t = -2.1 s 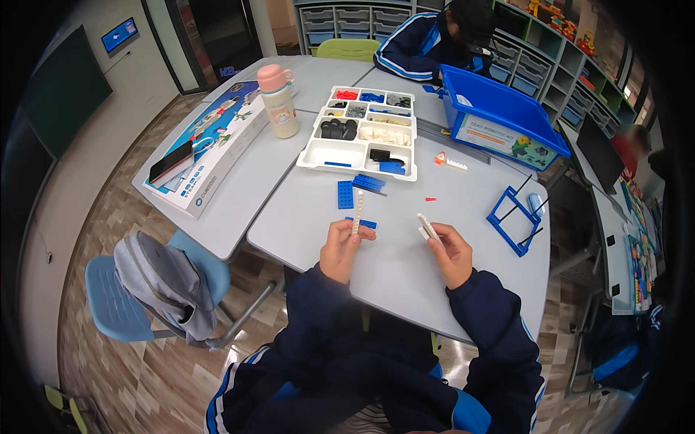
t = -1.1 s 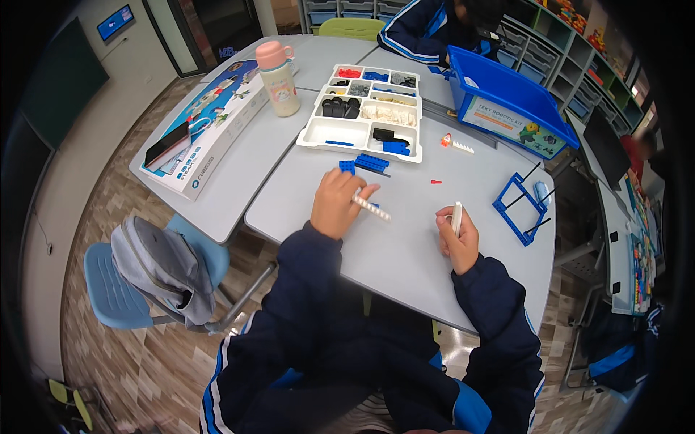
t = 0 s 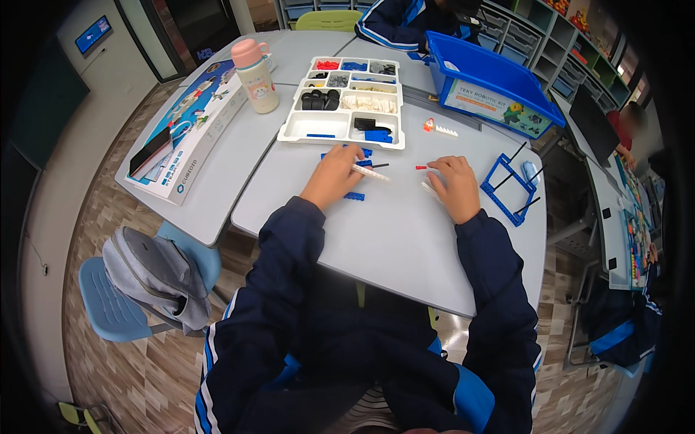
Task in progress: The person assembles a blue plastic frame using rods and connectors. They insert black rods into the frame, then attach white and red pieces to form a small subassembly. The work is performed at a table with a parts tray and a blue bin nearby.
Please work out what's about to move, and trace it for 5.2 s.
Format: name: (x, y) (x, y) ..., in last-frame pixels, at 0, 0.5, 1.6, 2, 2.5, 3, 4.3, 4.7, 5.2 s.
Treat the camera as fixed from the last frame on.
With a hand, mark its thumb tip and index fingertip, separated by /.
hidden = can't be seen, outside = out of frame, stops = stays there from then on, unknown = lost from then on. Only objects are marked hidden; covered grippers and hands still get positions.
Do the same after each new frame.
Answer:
long white perforated beam: (370, 173) (385, 196) (401, 194) stops
small red pin: (421, 167) hidden (430, 147) (427, 153) (432, 154) (428, 156) stops
blue studded beam: (364, 163) hidden (416, 151) (417, 162) stops
left hand: (364, 171)/(361, 160) (370, 185)/(389, 175) (417, 138)/(420, 141) (415, 150)/(423, 153) (419, 159)/(420, 153) (421, 162)/(419, 154) (421, 157)/(427, 155) (418, 158)/(424, 153) (417, 164)/(421, 160)
right hand: (432, 175)/(433, 169) (423, 168)/(422, 164) (439, 149)/(434, 148) (431, 159)/(433, 155) (434, 158)/(437, 159) (430, 163)/(434, 162) (432, 161)/(435, 163) (432, 162)/(436, 165) (430, 165)/(433, 168)

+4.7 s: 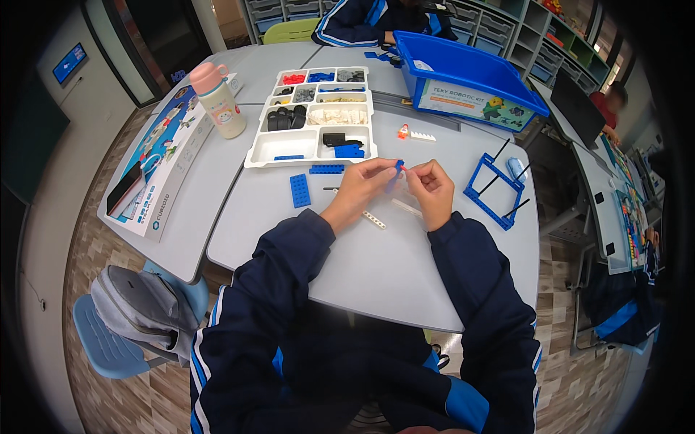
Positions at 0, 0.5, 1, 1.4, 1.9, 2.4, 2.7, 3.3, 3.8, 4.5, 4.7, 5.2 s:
left hand: (393, 171)/(399, 164) (392, 177)/(397, 172) (395, 171)/(398, 169) (390, 166)/(397, 178) (393, 175)/(396, 172) (391, 179)/(395, 172) (390, 172)/(396, 165) (388, 180)/(396, 171) (389, 173)/(394, 162) (392, 175)/(399, 163) (393, 176)/(397, 164) (401, 176)/(393, 164)
right hand: (408, 173)/(414, 176) (406, 176)/(410, 180) (407, 170)/(408, 171) (398, 177)/(395, 163) (401, 178)/(390, 161) (403, 177)/(393, 164) (399, 176)/(399, 160) (402, 180)/(402, 165) (399, 175)/(405, 167) (408, 167)/(401, 169) (407, 168)/(401, 163) (405, 172)/(400, 161)

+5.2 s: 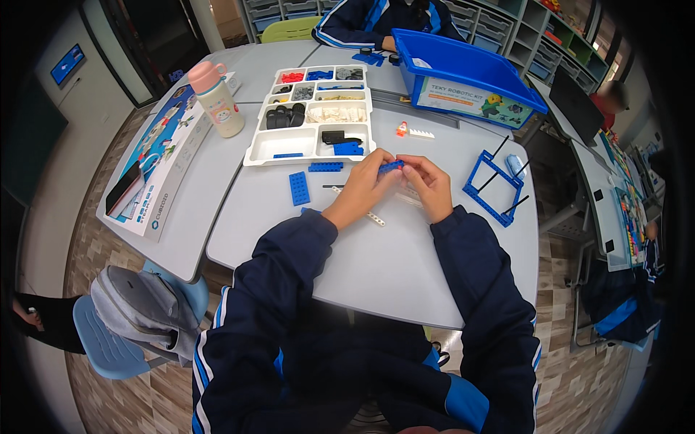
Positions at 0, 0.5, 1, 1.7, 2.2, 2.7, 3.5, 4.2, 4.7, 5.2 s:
right hand: (404, 169)/(399, 158) (403, 170)/(402, 163) (406, 176)/(406, 171) (423, 178)/(434, 173) (385, 185)/(393, 173) (371, 182)/(378, 170) (366, 177)/(369, 166) (364, 175)/(365, 165) (360, 172)/(358, 163) (365, 170)/(362, 161)

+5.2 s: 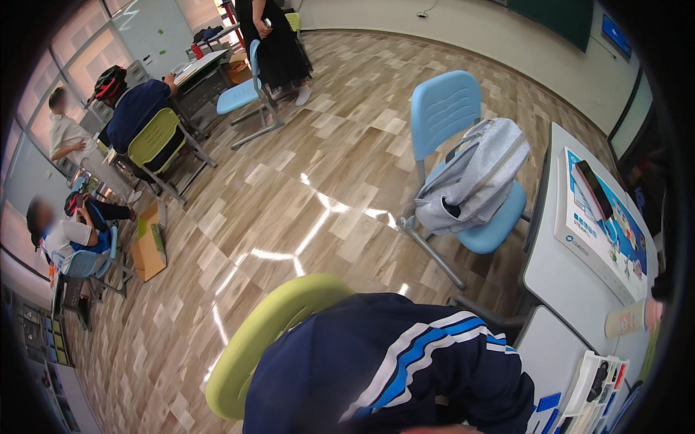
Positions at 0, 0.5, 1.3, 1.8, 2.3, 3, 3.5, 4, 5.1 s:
blue studded beam: hidden hidden hidden hidden hidden hidden hidden outside (611, 406)

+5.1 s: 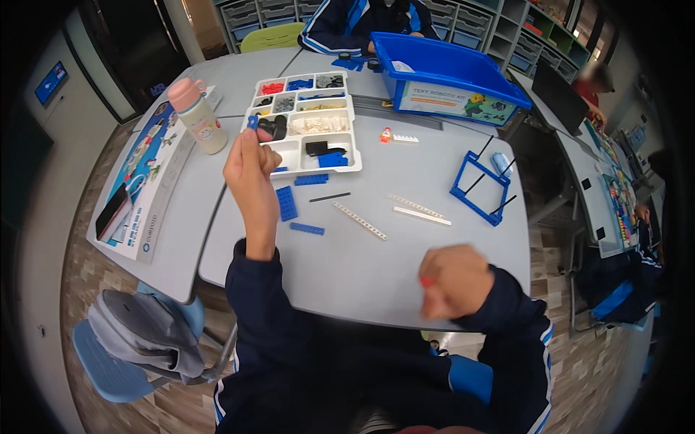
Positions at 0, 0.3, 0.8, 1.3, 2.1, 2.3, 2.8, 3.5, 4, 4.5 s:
white perforated beam: (416, 204) (416, 204) (416, 204) (402, 198) (394, 188) stops
small red pin: (426, 282) (383, 214) (396, 187) (400, 195) hidden hidden hidden (388, 182) stops
blue studded beam: (253, 124) (311, 177) (369, 163) (381, 176) (376, 180) (374, 180) (374, 182) stops
left hand: (280, 121)/(298, 130) (300, 181)/(327, 194) (375, 164)/(374, 159) (381, 183)/(379, 175) (372, 187)/(370, 181) (371, 187)/(369, 180) (372, 188)/(369, 181) (371, 187)/(373, 181) (372, 189)/(373, 182) (374, 192)/(375, 185)
right hand: (413, 248)/(425, 255) (389, 215)/(380, 211) (402, 188)/(400, 182) (415, 202)/(419, 196) (400, 199)/(406, 194) (400, 200)/(406, 194) (401, 201)/(405, 196) (405, 189)/(400, 183) (405, 185)/(402, 180) (396, 183)/(395, 179)

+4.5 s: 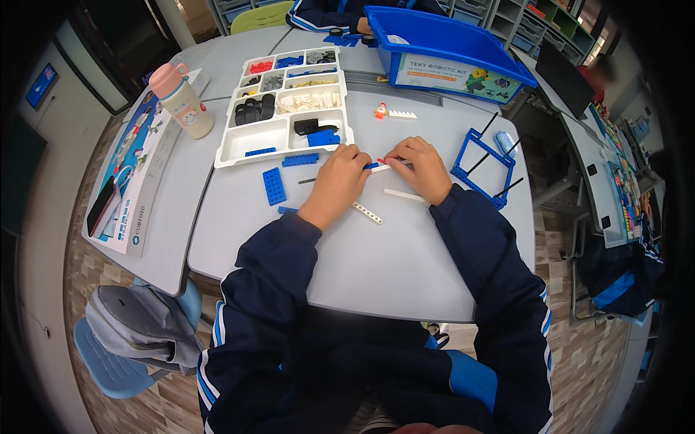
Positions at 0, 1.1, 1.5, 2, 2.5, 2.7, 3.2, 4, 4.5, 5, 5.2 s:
small red pin: (382, 161) (383, 163) (388, 158) (390, 158) (394, 154) (397, 157) (355, 166) hidden hidden (394, 166) (390, 163)
blue studded beam: (370, 166) (370, 166) (369, 159) (374, 159) (382, 165) (368, 153) (267, 114) (332, 133) (374, 164) stops
left hand: (369, 172)/(369, 164) (369, 171)/(366, 164) (367, 164)/(366, 156) (364, 163)/(372, 149) (376, 174)/(379, 162) (363, 159)/(363, 147) (272, 111)/(267, 110) (337, 132)/(338, 124) (368, 166)/(372, 158) (371, 176)/(369, 164) (370, 173)/(367, 164)
right hand: (392, 162)/(392, 158) (393, 166)/(392, 161) (396, 164)/(398, 161) (397, 163)/(394, 153) (402, 157)/(396, 153) (402, 158)/(397, 152) (358, 170)/(349, 164) (364, 166)/(360, 163) (402, 169)/(399, 163) (400, 168)/(397, 163) (396, 165)/(393, 158)

